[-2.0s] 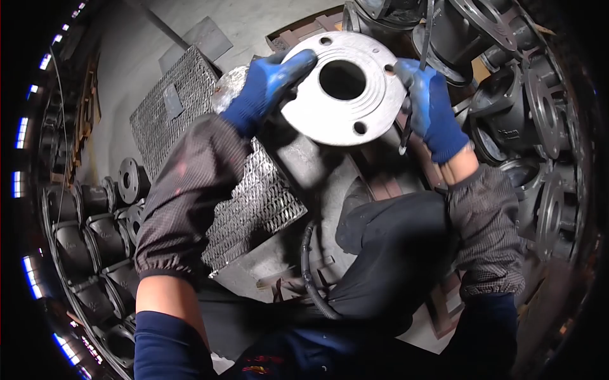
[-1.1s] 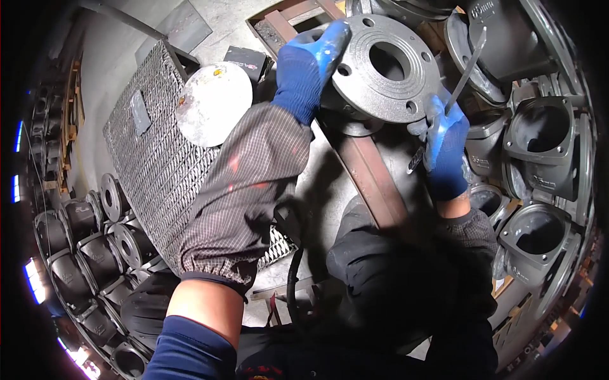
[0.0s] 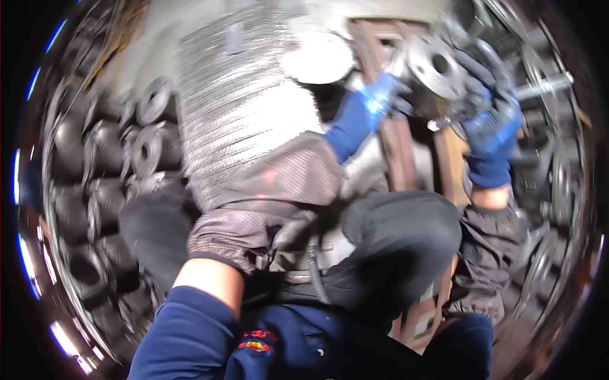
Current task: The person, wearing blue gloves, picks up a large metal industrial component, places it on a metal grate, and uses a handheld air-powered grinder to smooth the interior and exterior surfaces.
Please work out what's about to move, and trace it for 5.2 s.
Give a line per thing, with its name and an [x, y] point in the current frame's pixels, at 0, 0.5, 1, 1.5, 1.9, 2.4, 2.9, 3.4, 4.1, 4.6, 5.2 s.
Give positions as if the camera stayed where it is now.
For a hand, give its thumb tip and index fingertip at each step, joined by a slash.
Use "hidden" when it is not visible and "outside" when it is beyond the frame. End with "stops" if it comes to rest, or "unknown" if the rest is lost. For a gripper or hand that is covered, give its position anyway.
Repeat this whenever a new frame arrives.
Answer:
gray flanged cast valve body: hidden [152, 314] [152, 314] [168, 304] [182, 310] [214, 296] [148, 296] [131, 161] [216, 85] [222, 86] [201, 180]
long thin metal file: [509, 98] [288, 157] [301, 121] hidden hidden hidden [135, 255] [132, 113] [384, 71] [345, 62] [270, 119]
left hand: [390, 75]/[407, 89] [213, 113]/[248, 114] [155, 269]/[150, 265] [198, 280]/[176, 283] [201, 301]/[193, 301] [245, 306]/[222, 302] [151, 306]/[155, 297] [109, 171]/[113, 154] [172, 70]/[169, 69] [233, 99]/[227, 56] [141, 154]/[150, 146]
right hand: [501, 81]/[482, 48] [248, 120]/[228, 98] [275, 92]/[264, 106] [83, 207]/[90, 212] [179, 254]/[181, 252] [203, 267]/[208, 265] [143, 262]/[147, 257] [143, 133]/[157, 115] [361, 56]/[345, 57] [338, 32]/[319, 51] [256, 117]/[249, 120]

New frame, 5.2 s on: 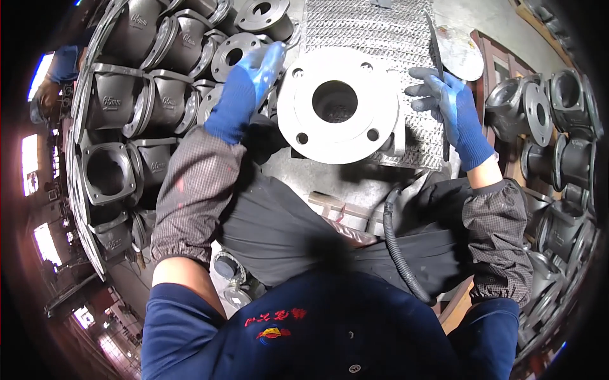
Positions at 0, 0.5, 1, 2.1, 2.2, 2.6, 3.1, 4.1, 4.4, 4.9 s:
gray flanged cast valve body: [341, 106] [383, 139] [398, 145] [371, 103] [380, 98] [376, 104] [333, 108] [321, 103] [319, 114] [342, 105]
long thin metal file: [441, 85] [447, 115] [478, 100] [437, 129] [487, 108] [473, 113] [413, 101] [392, 98] [393, 112] [417, 108]
left hand: [283, 51]/[283, 50] [369, 94]/[360, 92] [372, 129]/[367, 120] [368, 114]/[322, 62] [364, 106]/[318, 60] [352, 115]/[319, 66] [278, 100]/[279, 78] [257, 85]/[272, 80] [257, 102]/[267, 93] [276, 90]/[290, 84]
right hand: [431, 78]/[416, 75] [439, 124]/[430, 92] [469, 123]/[454, 89] [427, 87]/[408, 66] [510, 77]/[463, 50] [474, 87]/[453, 91] [403, 95]/[395, 98] [382, 85]/[382, 93] [383, 105]/[376, 112] [408, 106]/[400, 98]

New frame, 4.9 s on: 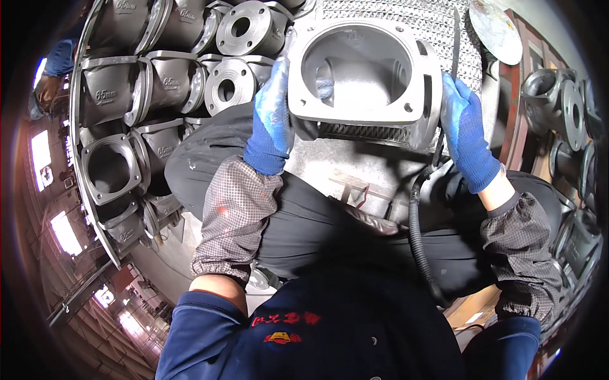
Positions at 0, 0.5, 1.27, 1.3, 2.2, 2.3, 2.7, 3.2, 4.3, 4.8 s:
gray flanged cast valve body: [362, 82] [378, 116] [377, 102] [382, 103] [383, 148] [383, 148] [383, 148] [383, 148] [385, 107] [385, 106]
long thin metal file: [449, 87] [493, 131] hidden hidden hidden hidden [352, 148] [332, 152] [376, 118] [379, 119]
pneumatic die grinder with hose: [440, 169] [440, 169] [449, 168] [455, 172] [344, 168] [345, 166] [350, 172] [340, 150] [356, 136] [356, 139]
left hand: [277, 67]/[295, 57] [311, 91]/[328, 74] [309, 80]/[325, 74] [311, 79]/[327, 73] [334, 123]/[373, 116] [336, 135]/[371, 118] [345, 150]/[378, 132] [320, 104]/[351, 109] [331, 132]/[321, 84] [331, 130]/[321, 82]
right hand: [440, 85]/[429, 74] [498, 118]/[484, 119] [452, 150]/[446, 153] [457, 149]/[451, 151] [338, 175]/[348, 162] [334, 175]/[354, 160] [340, 175]/[354, 166] [333, 168]/[354, 162] [349, 146]/[352, 140] [354, 136]/[355, 148]

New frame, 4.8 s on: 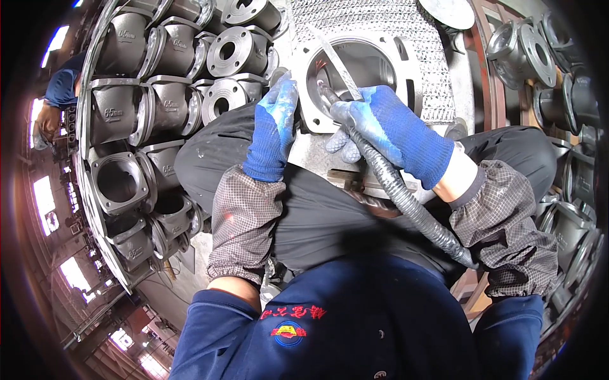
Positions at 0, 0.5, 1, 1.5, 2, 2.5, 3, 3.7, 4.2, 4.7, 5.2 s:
gray flanged cast valve body: [356, 78] [355, 83] [349, 63] [351, 50] [351, 66] [350, 62] [353, 61] [351, 69] [356, 88] [365, 88] [369, 87]
long thin metal file: [354, 91] [464, 55] [448, 62] [432, 34] [434, 32] [434, 30] [436, 30] [434, 45] [468, 47] [383, 131] [384, 132]
pneumatic die grinder with hose: [339, 112] [425, 75] [430, 70] [416, 45] [419, 48] [419, 45] [421, 43] [419, 57] [450, 42] [348, 131] [347, 129]
left hand: [316, 111]/[302, 74] [290, 83]/[301, 75] [285, 45]/[301, 42] [284, 24]/[298, 17] [287, 44]/[308, 44] [284, 43]/[305, 39] [285, 44]/[307, 41] [284, 52]/[304, 43] [305, 62]/[314, 46] [313, 60]/[318, 48] [324, 70]/[322, 46]
right hand: [335, 107]/[340, 123] [436, 73]/[411, 82] [425, 68]/[422, 69] [412, 34]/[408, 39] [415, 34]/[402, 39] [417, 36]/[405, 43] [420, 37]/[410, 39] [417, 46]/[406, 53] [446, 44]/[440, 42] [354, 145]/[346, 157] [353, 126]/[332, 150]

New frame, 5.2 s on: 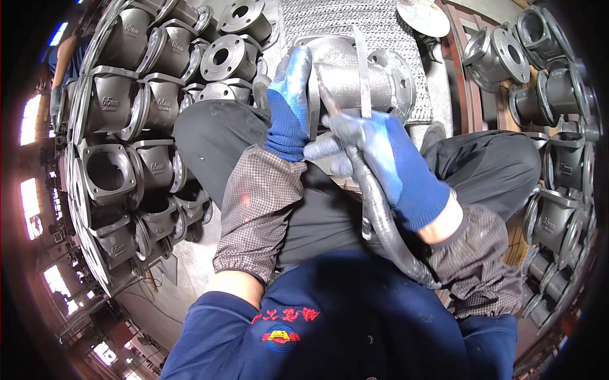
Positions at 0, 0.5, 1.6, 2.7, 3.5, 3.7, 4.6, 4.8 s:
gray flanged cast valve body: [352, 80] [355, 76] [347, 65] [338, 64] [337, 63] [341, 62] [329, 58] [329, 57]
long thin metal file: [366, 112] [424, 96] [353, 101] [352, 98] [357, 115] [443, 75] [425, 48] [436, 76]
pneumatic die grinder with hose: [333, 110] [395, 86] [327, 96] [325, 97] [331, 112] [415, 78] [408, 43] [406, 69]
left hand: [313, 67]/[312, 47] [316, 27]/[327, 28] [278, 19]/[298, 28] [266, 22]/[287, 24] [266, 20]/[288, 20] [277, 20]/[296, 22] [261, 45]/[278, 42] [264, 44]/[281, 41]
right hand: [339, 105]/[320, 132] [401, 88]/[383, 93] [332, 105]/[319, 107] [333, 108]/[321, 107] [340, 128]/[328, 121] [422, 88]/[406, 88] [406, 46]/[402, 44] [417, 80]/[404, 73]

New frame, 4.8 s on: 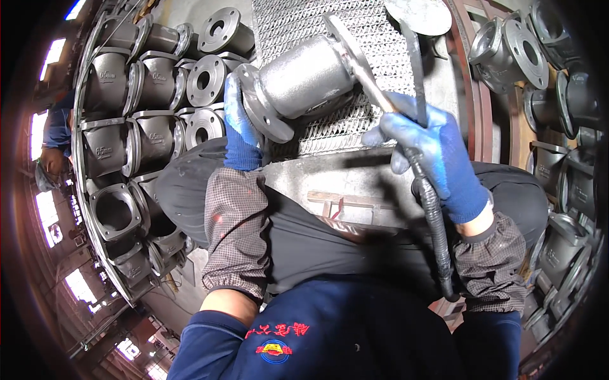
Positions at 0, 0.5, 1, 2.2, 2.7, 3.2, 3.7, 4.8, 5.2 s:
gray flanged cast valve body: [304, 78] [306, 78] [305, 77] [312, 76] [313, 116] [294, 108] [277, 104] [287, 113] [318, 99]
long thin metal file: [421, 106] [403, 118] [401, 124] [396, 51] [408, 64] [397, 53] [370, 158] [455, 99] [470, 59]
pneumatic die grinder with hose: [381, 101] [374, 109] [378, 116] [387, 63] [390, 93] [374, 68] [336, 144] [409, 74] [434, 39]
left hand: [228, 79]/[250, 67] [230, 78]/[248, 66] [230, 77]/[247, 66] [235, 81]/[255, 70] [253, 93]/[254, 67] [242, 80]/[244, 54] [200, 78]/[216, 69] [237, 82]/[239, 71] [375, 110]/[351, 51]
right hand: [391, 118]/[381, 102] [379, 126]/[372, 113] [380, 133]/[375, 123] [383, 60]/[388, 48] [387, 75]/[382, 85] [366, 59]/[367, 58] [344, 171]/[341, 144] [425, 98]/[410, 72] [435, 50]/[419, 51]

